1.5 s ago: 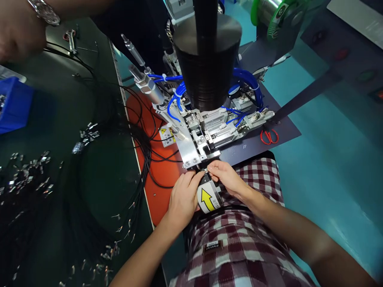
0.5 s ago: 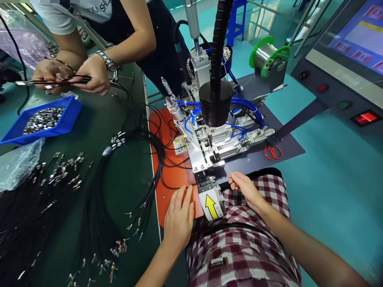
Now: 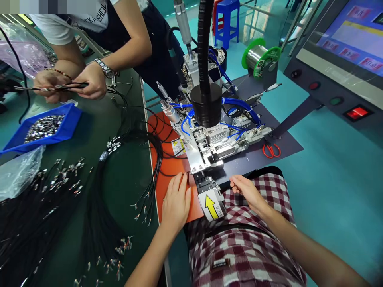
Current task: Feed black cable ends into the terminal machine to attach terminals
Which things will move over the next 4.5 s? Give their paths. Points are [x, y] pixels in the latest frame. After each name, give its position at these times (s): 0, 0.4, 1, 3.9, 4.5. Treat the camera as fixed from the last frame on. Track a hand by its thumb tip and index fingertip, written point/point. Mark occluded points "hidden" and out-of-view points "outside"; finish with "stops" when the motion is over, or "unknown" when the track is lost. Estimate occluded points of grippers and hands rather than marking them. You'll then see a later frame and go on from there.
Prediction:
black cable with stripped ends: hidden hidden [151, 173] [167, 185] [169, 181]
left hand: [189, 190]/[188, 175] [164, 183]/[164, 177] [146, 180]/[154, 175] [210, 198]/[213, 191] [207, 190]/[209, 183]
right hand: [231, 177]/[231, 182] [234, 177]/[233, 182] [222, 187]/[223, 194] [212, 195]/[213, 193] [215, 181]/[216, 189]

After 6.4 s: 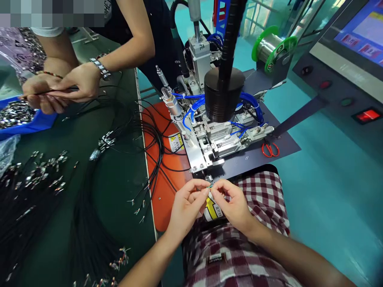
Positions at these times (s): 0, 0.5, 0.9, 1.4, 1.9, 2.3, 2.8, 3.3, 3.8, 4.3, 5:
left hand: [209, 189]/[209, 188] [208, 187]/[205, 193] [209, 188]/[208, 192] [210, 189]/[210, 190] [211, 191]/[211, 191] [210, 195]/[211, 193] [207, 194]/[208, 191] [211, 196]/[211, 198] [211, 193]/[210, 196] [209, 191]/[208, 194] [202, 185]/[202, 187]
right hand: [212, 190]/[213, 196] [215, 187]/[213, 188] [215, 189]/[215, 191] [218, 191]/[214, 189] [217, 187]/[216, 192] [214, 190]/[217, 194] [214, 189]/[215, 193] [214, 193]/[217, 196] [214, 190]/[217, 192] [211, 190]/[215, 190] [204, 190]/[206, 193]

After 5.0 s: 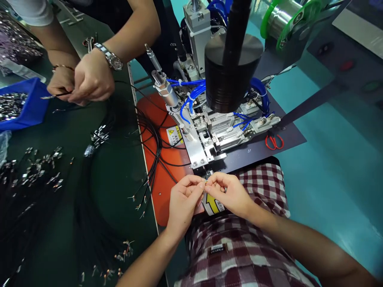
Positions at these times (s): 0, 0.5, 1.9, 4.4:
right hand: [206, 186]/[208, 189] [208, 181]/[210, 183] [206, 179]/[211, 183] [213, 181]/[215, 187]

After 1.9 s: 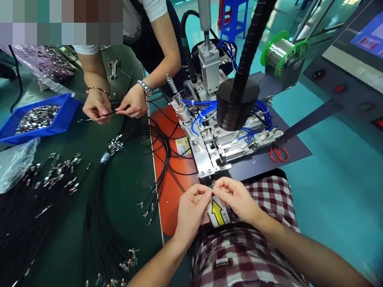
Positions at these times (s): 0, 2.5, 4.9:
black cable with stripped ends: [176, 179] [177, 187] [184, 199]
left hand: [211, 190]/[211, 194] [216, 194]/[217, 196] [170, 181]/[176, 179]
right hand: [213, 188]/[217, 193] [219, 191]/[220, 197] [213, 198]/[217, 205]

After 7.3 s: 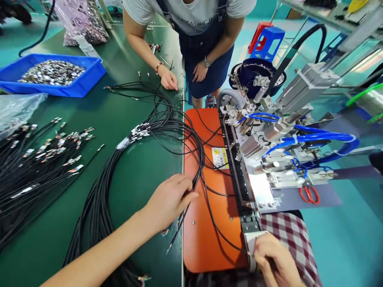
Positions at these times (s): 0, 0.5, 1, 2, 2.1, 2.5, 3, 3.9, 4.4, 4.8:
black cable with stripped ends: [214, 223] [221, 221] [222, 223] [225, 205] [225, 205] [219, 202] stops
black cable with stripped ends: [195, 182] [186, 189] hidden hidden hidden hidden hidden hidden hidden hidden
left hand: [197, 192]/[191, 194] [186, 189]/[191, 186] [210, 208]/[218, 199] [257, 229]/[262, 222] [254, 228]/[262, 221] [246, 226]/[254, 218] stops
right hand: [260, 255]/[257, 262] [257, 254]/[256, 262] [258, 254]/[258, 264] [273, 218]/[272, 226] [271, 216]/[271, 225] [265, 213]/[266, 222] [264, 212]/[265, 221] [266, 213]/[266, 221] [262, 212]/[264, 220] [262, 212]/[264, 222]

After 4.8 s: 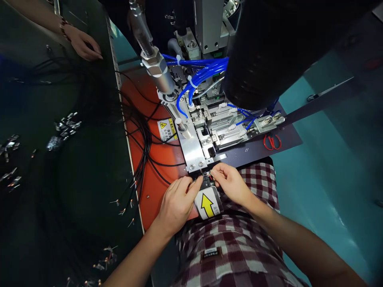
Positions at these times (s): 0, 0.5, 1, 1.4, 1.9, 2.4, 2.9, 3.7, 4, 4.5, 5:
left hand: [192, 188]/[203, 177] [193, 188]/[202, 178] [199, 192]/[204, 177] [213, 188]/[215, 188] [211, 187]/[209, 185] [199, 187]/[208, 179] [194, 185]/[204, 176] stops
right hand: [211, 170]/[214, 179] [210, 170]/[214, 178] [217, 176]/[217, 183] [216, 182]/[218, 189] [212, 182]/[215, 190] [213, 172]/[216, 177] stops

